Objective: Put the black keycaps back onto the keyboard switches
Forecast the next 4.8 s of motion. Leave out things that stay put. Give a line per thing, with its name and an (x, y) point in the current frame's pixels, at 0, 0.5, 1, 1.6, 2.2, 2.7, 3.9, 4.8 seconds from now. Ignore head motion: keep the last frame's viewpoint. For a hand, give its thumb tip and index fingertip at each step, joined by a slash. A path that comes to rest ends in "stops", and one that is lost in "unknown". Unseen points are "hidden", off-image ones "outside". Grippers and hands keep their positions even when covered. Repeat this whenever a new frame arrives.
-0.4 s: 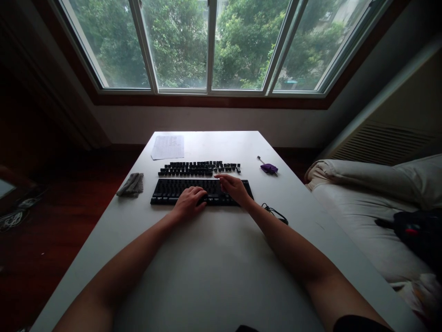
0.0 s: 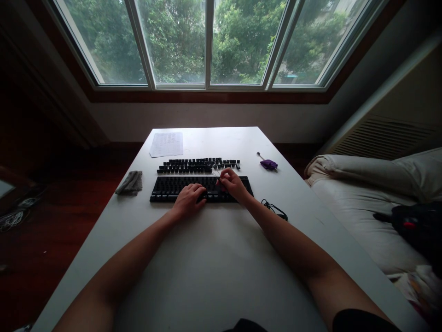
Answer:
wire keycap puller: (220, 180) (226, 175) (228, 174) (228, 174) (227, 176) stops
right hand: (220, 180)/(222, 178) (226, 175)/(225, 171) (228, 173)/(225, 173) (229, 176)/(228, 178) (225, 179)/(224, 177) (226, 186)/(226, 185) (225, 181)/(225, 183) (223, 186)/(223, 186)

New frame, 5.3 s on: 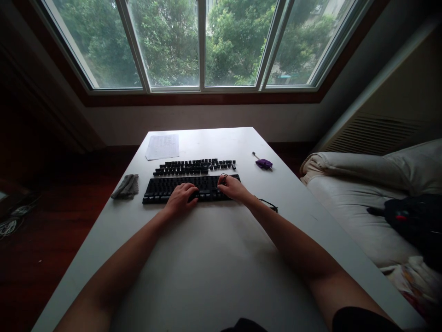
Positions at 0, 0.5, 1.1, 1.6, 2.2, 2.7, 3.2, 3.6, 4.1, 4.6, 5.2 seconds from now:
left hand: (197, 199)/(200, 191) (196, 199)/(199, 191) (196, 199)/(199, 191) (196, 199)/(199, 191) (196, 199)/(199, 191) (196, 199)/(199, 191) (197, 200)/(199, 192) (196, 200)/(200, 192) (198, 200)/(200, 192) (200, 198)/(200, 193) (216, 197)/(219, 194)

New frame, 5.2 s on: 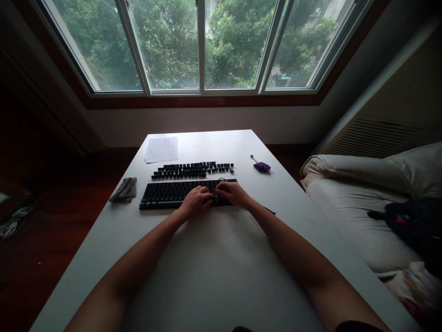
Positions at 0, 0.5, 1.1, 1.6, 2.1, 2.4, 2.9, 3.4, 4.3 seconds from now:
right hand: (217, 192)/(217, 192) (216, 194)/(215, 193) (216, 193)/(215, 193) (216, 191)/(215, 192) (215, 192)/(215, 193) (218, 191)/(217, 192) (217, 194)/(217, 194) (218, 194)/(218, 195) (223, 184)/(225, 186)

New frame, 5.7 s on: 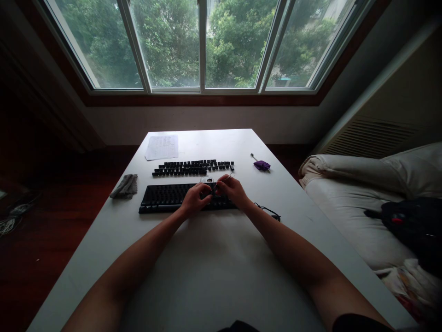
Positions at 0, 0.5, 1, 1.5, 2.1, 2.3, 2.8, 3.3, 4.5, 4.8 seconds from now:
black keycap: (215, 188) (215, 189) (216, 191) (208, 190) (210, 191) (210, 191) (211, 191) (212, 190) (209, 174) (210, 174)

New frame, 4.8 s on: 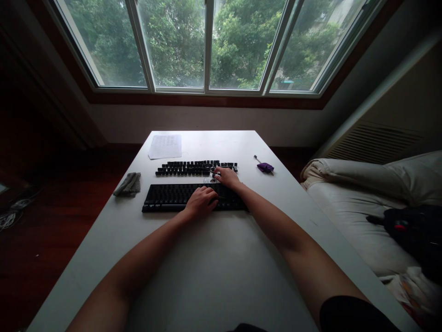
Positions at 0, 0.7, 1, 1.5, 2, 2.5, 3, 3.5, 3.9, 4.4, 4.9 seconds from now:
right hand: (215, 177)/(216, 173) (215, 176)/(215, 172) (215, 174)/(216, 172) (224, 174)/(225, 178) (234, 182)/(234, 184) (231, 187)/(230, 188) (236, 185)/(236, 186) (235, 178)/(238, 184) (234, 178)/(238, 184) (235, 178)/(238, 183) (242, 174)/(243, 182)

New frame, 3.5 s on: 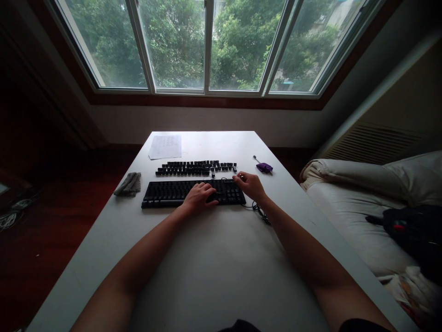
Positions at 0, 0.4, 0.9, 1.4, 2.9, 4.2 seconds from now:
right hand: (234, 177)/(237, 184) (233, 178)/(236, 183) (233, 177)/(237, 183) (240, 173)/(241, 181) (233, 176)/(231, 181) (223, 184)/(226, 187)

